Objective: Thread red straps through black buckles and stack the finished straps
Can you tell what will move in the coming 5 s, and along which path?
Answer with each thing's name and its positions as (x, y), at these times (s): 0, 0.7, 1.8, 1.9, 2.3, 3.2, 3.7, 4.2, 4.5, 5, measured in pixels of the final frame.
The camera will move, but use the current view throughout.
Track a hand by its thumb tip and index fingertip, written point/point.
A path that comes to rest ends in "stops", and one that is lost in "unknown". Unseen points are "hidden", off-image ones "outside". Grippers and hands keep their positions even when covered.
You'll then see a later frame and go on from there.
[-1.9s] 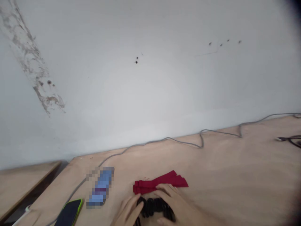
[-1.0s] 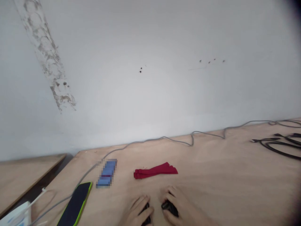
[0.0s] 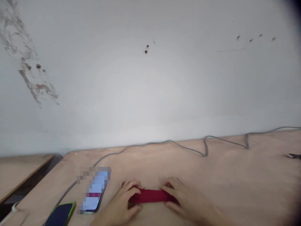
red strap: hidden hidden hidden hidden (153, 193) (144, 210) (135, 209) (135, 208) (138, 209) (139, 208)
black slider buckle: hidden hidden hidden hidden hidden hidden outside (161, 203) (155, 206) (151, 207)
left hand: (136, 207)/(142, 197) (133, 204)/(139, 186) (124, 203)/(132, 186) (126, 205)/(135, 185) (134, 200)/(139, 188) (154, 225)/(162, 208) (156, 210)/(157, 199) (152, 209)/(154, 204) (155, 217)/(154, 197) (153, 212)/(153, 201)
right hand: (168, 204)/(160, 190) (168, 201)/(166, 193) (170, 206)/(163, 191) (169, 205)/(163, 192) (169, 198)/(164, 188) (169, 218)/(163, 205) outside (159, 194)/(158, 195) (156, 199)/(156, 201) (160, 205)/(159, 200)

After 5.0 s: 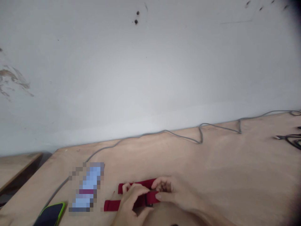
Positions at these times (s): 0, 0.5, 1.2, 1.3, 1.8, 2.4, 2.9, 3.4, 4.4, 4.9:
red strap: (134, 203) (144, 205) (142, 201) (139, 202) (166, 204) (170, 203) (168, 203) (166, 200) (147, 207) (149, 219)
black slider buckle: (146, 200) (145, 206) (148, 202) (145, 203) (174, 201) (176, 198) hidden hidden (150, 209) (147, 219)
black rounded buckle: hidden hidden hidden outside outside (128, 225) (135, 212) (141, 203) (140, 217) hidden
left hand: (149, 205)/(149, 193) (151, 215)/(151, 197) (148, 209)/(149, 195) (144, 212)/(146, 194) outside/(132, 206) outside/(133, 222) (138, 217)/(137, 207) (144, 209)/(143, 195) (139, 206)/(138, 206) (145, 215)/(139, 206)
right hand: (155, 198)/(155, 193) (151, 207)/(150, 209) (155, 201)/(157, 204) (158, 201)/(164, 208) (181, 190)/(175, 187) (152, 217)/(146, 211) (152, 214)/(144, 206) (153, 208)/(143, 191) (153, 219)/(145, 206) outside/(140, 211)

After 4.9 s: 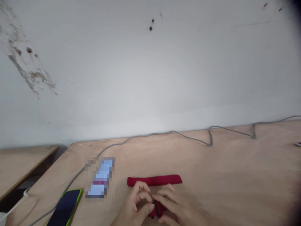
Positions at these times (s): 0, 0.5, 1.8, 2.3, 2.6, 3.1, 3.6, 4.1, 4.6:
red strap: (159, 209) (157, 198) (158, 199) (154, 205) (157, 198) (160, 194) (154, 164) stops
black slider buckle: (158, 210) hidden (155, 199) (154, 204) (152, 201) (151, 197) (149, 165) stops
black rounded buckle: hidden hidden hidden hidden hidden (145, 199) (142, 165) stops
left hand: (156, 205)/(149, 197) (159, 213)/(161, 199) unknown
right hand: (159, 218)/(150, 202) (158, 205)/(163, 211) (162, 198)/(164, 216) (157, 199)/(160, 209) (163, 196)/(165, 204) (164, 199)/(165, 200) (156, 167)/(152, 165) (171, 185)/(167, 180) (171, 185)/(169, 179)

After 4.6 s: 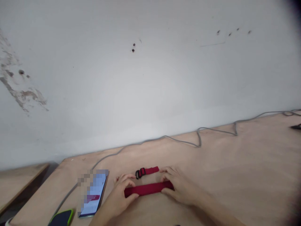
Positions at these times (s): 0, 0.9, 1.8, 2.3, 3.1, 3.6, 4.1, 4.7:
red strap: (149, 188) (145, 212) (154, 207) (159, 212) (155, 211) (150, 218) (152, 217) (172, 210)
black slider buckle: hidden outside (171, 202) (172, 207) (154, 212) (151, 219) (151, 213) (183, 206)
left hand: (134, 195)/(135, 191) (154, 214)/(158, 210) (154, 201)/(149, 205) (157, 207)/(155, 211) (157, 221)/(160, 207) outside/(155, 217) (152, 223)/(153, 207) outside/(127, 212)
right hand: (165, 192)/(163, 185) outside (170, 191)/(169, 195) (169, 194)/(168, 198) (164, 196)/(164, 204) (154, 220)/(153, 218) (155, 212)/(152, 207) (187, 196)/(192, 203)

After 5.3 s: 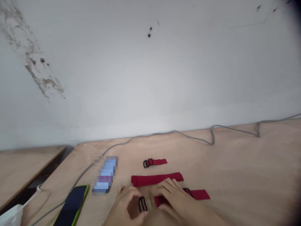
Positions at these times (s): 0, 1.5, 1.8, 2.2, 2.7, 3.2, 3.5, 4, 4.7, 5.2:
red strap: (181, 196) (172, 202) (161, 201) (157, 200) (159, 206) (157, 200) (160, 199) (159, 200) (155, 200) (157, 196)
black slider buckle: (188, 193) hidden (160, 201) (163, 201) (159, 205) (156, 201) (154, 199) (154, 200) (155, 200) (151, 200)
black rounded buckle: (142, 205) (156, 206) (148, 201) (146, 200) hidden hidden hidden hidden hidden hidden
left hand: (143, 210)/(144, 203) (150, 197)/(152, 206) (144, 191)/(141, 203) (149, 198)/(148, 192) unknown
right hand: (162, 207)/(157, 202) (158, 212)/(154, 199) (165, 210)/(159, 200) (167, 209)/(155, 196) (159, 213)/(152, 202) (159, 205)/(162, 208) (165, 194)/(170, 200) (161, 200)/(162, 209) (159, 194)/(160, 199) (165, 195)/(168, 200)

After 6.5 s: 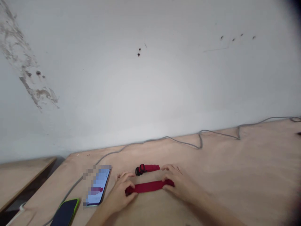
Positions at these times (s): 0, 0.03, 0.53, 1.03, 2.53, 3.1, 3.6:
red strap: (150, 186) (150, 186) (140, 216) (135, 205) (142, 207) (142, 208) (146, 209)
black slider buckle: hidden hidden hidden outside (150, 209) (150, 206) (152, 208)
left hand: (134, 191)/(135, 191) (134, 190)/(136, 192) (151, 222)/(158, 205) (150, 207)/(150, 197) (148, 218)/(149, 201) (149, 214)/(148, 198) (147, 223)/(147, 203)
right hand: (165, 187)/(163, 185) (165, 186)/(163, 185) (161, 210)/(157, 201) outside (159, 216)/(158, 213) (152, 204)/(153, 202) (163, 204)/(169, 210)

